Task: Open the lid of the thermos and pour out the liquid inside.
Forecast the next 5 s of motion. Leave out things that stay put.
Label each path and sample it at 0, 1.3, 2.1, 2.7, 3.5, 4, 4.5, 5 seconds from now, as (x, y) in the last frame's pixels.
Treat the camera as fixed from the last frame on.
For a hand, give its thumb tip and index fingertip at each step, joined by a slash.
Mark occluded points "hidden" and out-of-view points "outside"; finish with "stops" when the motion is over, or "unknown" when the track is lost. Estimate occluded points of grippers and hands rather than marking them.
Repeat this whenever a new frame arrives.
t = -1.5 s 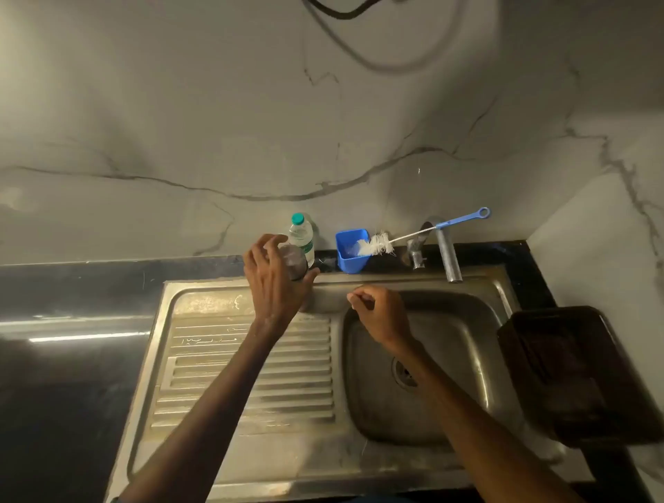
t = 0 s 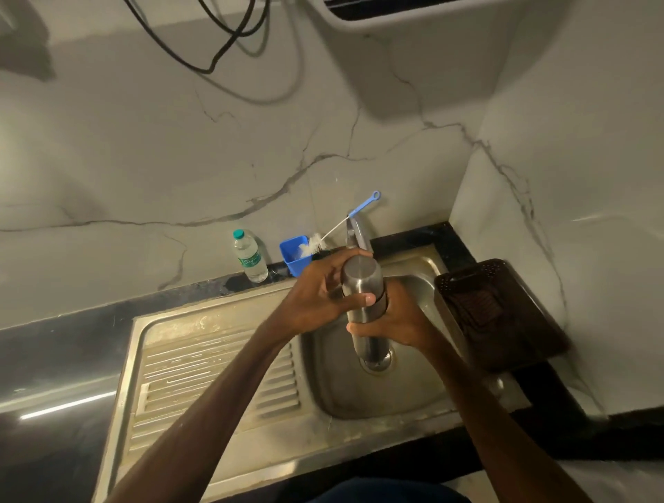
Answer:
stainless steel thermos body: (370, 330) (349, 319) (350, 320) (352, 320) (358, 319) (349, 326) (324, 330) (319, 333)
steel thermos cup lid: (362, 277) (319, 277) (325, 277) (331, 276) (330, 258) (271, 295) (238, 323) (235, 340)
black thermos stopper: hidden hidden hidden hidden hidden (342, 284) (316, 295) (310, 301)
left hand: (370, 295)/(367, 257) (333, 300)/(344, 256) (364, 280)/(332, 268) (363, 292)/(344, 262) (359, 270)/(338, 251) (298, 311)/(286, 286) (270, 331)/(247, 318) (257, 356)/(241, 330)
right hand: (347, 324)/(356, 295) (322, 316)/(335, 293) (325, 317)/(337, 293) (330, 316)/(340, 298) (336, 313)/(349, 290) (329, 326)/(340, 299) (306, 338)/(313, 308) (301, 342)/(307, 314)

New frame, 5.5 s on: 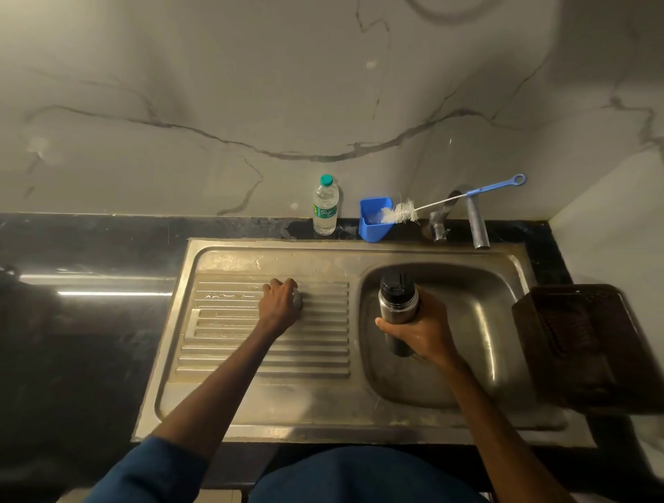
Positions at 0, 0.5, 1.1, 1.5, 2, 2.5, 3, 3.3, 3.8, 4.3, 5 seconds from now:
stainless steel thermos body: (399, 323) (404, 323) (436, 332) (442, 336) (455, 332) (456, 332) (456, 329) (452, 330) (449, 327) (447, 326) (437, 308)
steel thermos cup lid: (295, 300) (285, 298) (274, 296) stops
black thermos stopper: (397, 286) (404, 287) (477, 296) (501, 299) (505, 286) (503, 285) (505, 287) (498, 288) (488, 282) (481, 283) (416, 240)
left hand: (298, 299)/(292, 288) (291, 307)/(282, 278) (460, 303)/(473, 274) (501, 311)/(504, 291) (500, 304)/(497, 259) (516, 295)/(467, 259) (488, 294)/(479, 259) (496, 308)/(499, 257) (479, 306)/(492, 261) (468, 300)/(482, 264) (416, 256)/(412, 224)
right hand: (378, 325)/(391, 296) (381, 324)/(397, 297) (419, 327)/(436, 305) (431, 326)/(448, 302) (435, 312)/(458, 301) (436, 314)/(462, 295) (429, 309)/(455, 292) (428, 309)/(450, 295) (422, 309)/(444, 291) (422, 311)/(444, 293) (412, 304)/(434, 285)

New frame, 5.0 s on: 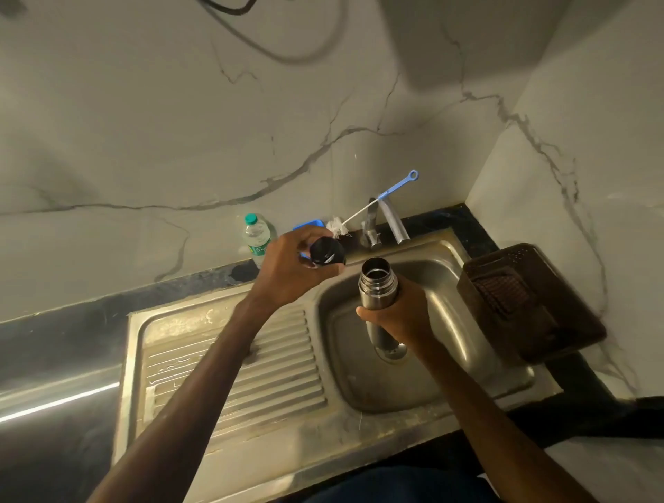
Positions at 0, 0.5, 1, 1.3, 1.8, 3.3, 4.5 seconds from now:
stainless steel thermos body: (382, 309) (365, 318) (366, 325) (366, 324) (373, 322) (425, 338) (423, 346)
black thermos stopper: (327, 252) (286, 313) (271, 333) (271, 334) hidden (267, 334) (267, 334)
left hand: (341, 266)/(330, 238) (290, 329)/(285, 303) (273, 334)/(268, 322) (271, 329)/(266, 320) (306, 339)/(295, 302) (357, 321)/(358, 326) (357, 326)/(360, 328)
right hand: (358, 312)/(374, 288) (344, 328)/(357, 301) (346, 337)/(359, 312) (346, 337)/(359, 312) (353, 333)/(366, 308) (396, 344)/(406, 313) (396, 345)/(408, 320)

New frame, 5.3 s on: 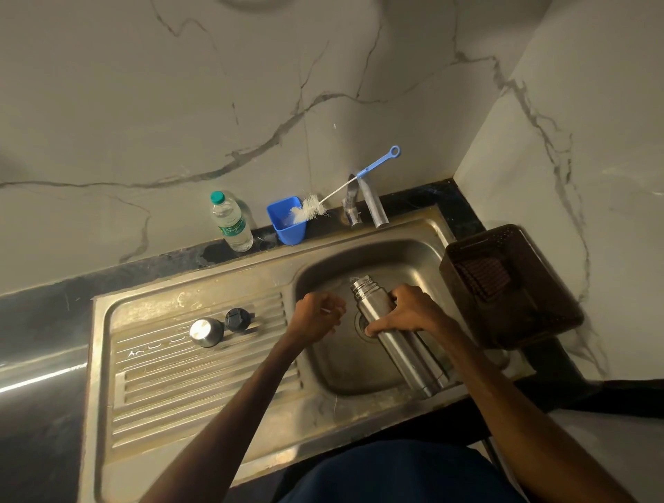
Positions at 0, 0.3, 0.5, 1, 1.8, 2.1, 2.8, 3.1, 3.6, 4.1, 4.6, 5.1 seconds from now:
stainless steel thermos body: (396, 337) (395, 337) (393, 338) (389, 340) (387, 342) (390, 343) (386, 342) (377, 336) (387, 296) (396, 285) (390, 287) (337, 287)
left hand: (340, 311)/(340, 309) (344, 307)/(343, 305) (349, 304)/(346, 300) (348, 305)/(347, 299) (345, 306)/(346, 300) (343, 307)/(347, 301) (341, 307)/(345, 302) (330, 307)/(341, 297) (328, 303)/(332, 297) (323, 303)/(330, 298) (329, 313)/(325, 308) (324, 297)/(332, 303)
right hand: (368, 333)/(385, 310) (367, 330)/(385, 311) (365, 327)/(383, 309) (360, 326)/(381, 309) (358, 325)/(380, 309) (358, 324)/(381, 309) (353, 312)/(375, 310) (347, 295)/(354, 309) (366, 303)/(344, 321) (379, 280)/(348, 300) (371, 284)/(343, 301) (323, 264)/(336, 241)

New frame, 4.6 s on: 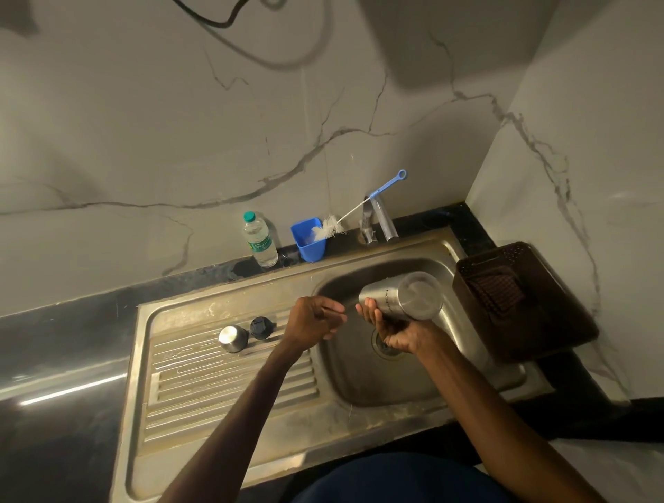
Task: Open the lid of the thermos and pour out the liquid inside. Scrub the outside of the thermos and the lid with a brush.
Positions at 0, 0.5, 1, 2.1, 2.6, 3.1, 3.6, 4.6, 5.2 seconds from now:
stainless steel thermos body: (400, 297) (350, 291) (338, 269) (293, 256) (289, 259) (289, 257) (286, 260) (296, 265) (313, 258)
bottle brush with blue handle: (359, 205) (359, 205) (359, 205) (357, 208) (349, 191) (341, 192) (368, 185) (493, 280) (454, 303)
left hand: (343, 319)/(340, 315) (338, 298)/(346, 308) (304, 281)/(305, 282) (284, 249)/(288, 251) (280, 252)/(283, 255) (283, 251)/(283, 255) (280, 254)/(279, 258) (293, 255)/(291, 259) (311, 250)/(311, 255)
right hand: (382, 293)/(357, 309) (337, 268)/(349, 250) (361, 272)/(369, 261) (352, 212)/(349, 209) (344, 200)/(341, 194) (331, 203)/(330, 198) (355, 197)/(359, 192) (465, 276)/(464, 278) (420, 289)/(419, 295)

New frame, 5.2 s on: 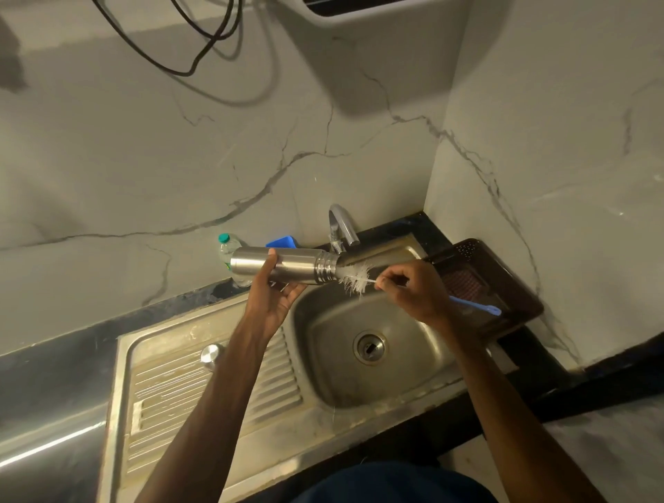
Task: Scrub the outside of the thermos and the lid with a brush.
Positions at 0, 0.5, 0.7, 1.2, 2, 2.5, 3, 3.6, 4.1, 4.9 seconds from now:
stainless steel thermos body: (283, 265) (273, 263) (276, 263) (277, 260) (289, 259) (277, 267) (268, 261) (272, 264) (268, 263) (261, 261)
bottle brush with blue handle: (407, 288) (383, 274) (382, 277) (387, 279) (374, 275) (382, 276) (390, 271) (384, 270) (397, 279) (396, 280)
left hand: (280, 257)/(281, 264) (269, 256)/(269, 263) (272, 255)/(269, 260) (273, 251)/(272, 257) (286, 254)/(278, 257) (274, 260)/(270, 266) (263, 253)/(263, 260) (266, 254)/(269, 263) (265, 254)/(261, 259) (257, 253)/(257, 259)
right hand: (378, 280)/(378, 286) (367, 270)/(373, 274) (367, 270)/(371, 277) (374, 270)/(379, 281) (363, 268)/(369, 278) (367, 272)/(373, 278) (376, 268)/(381, 266) (368, 267)/(373, 267) (375, 273)/(382, 279) (378, 271)/(386, 286)

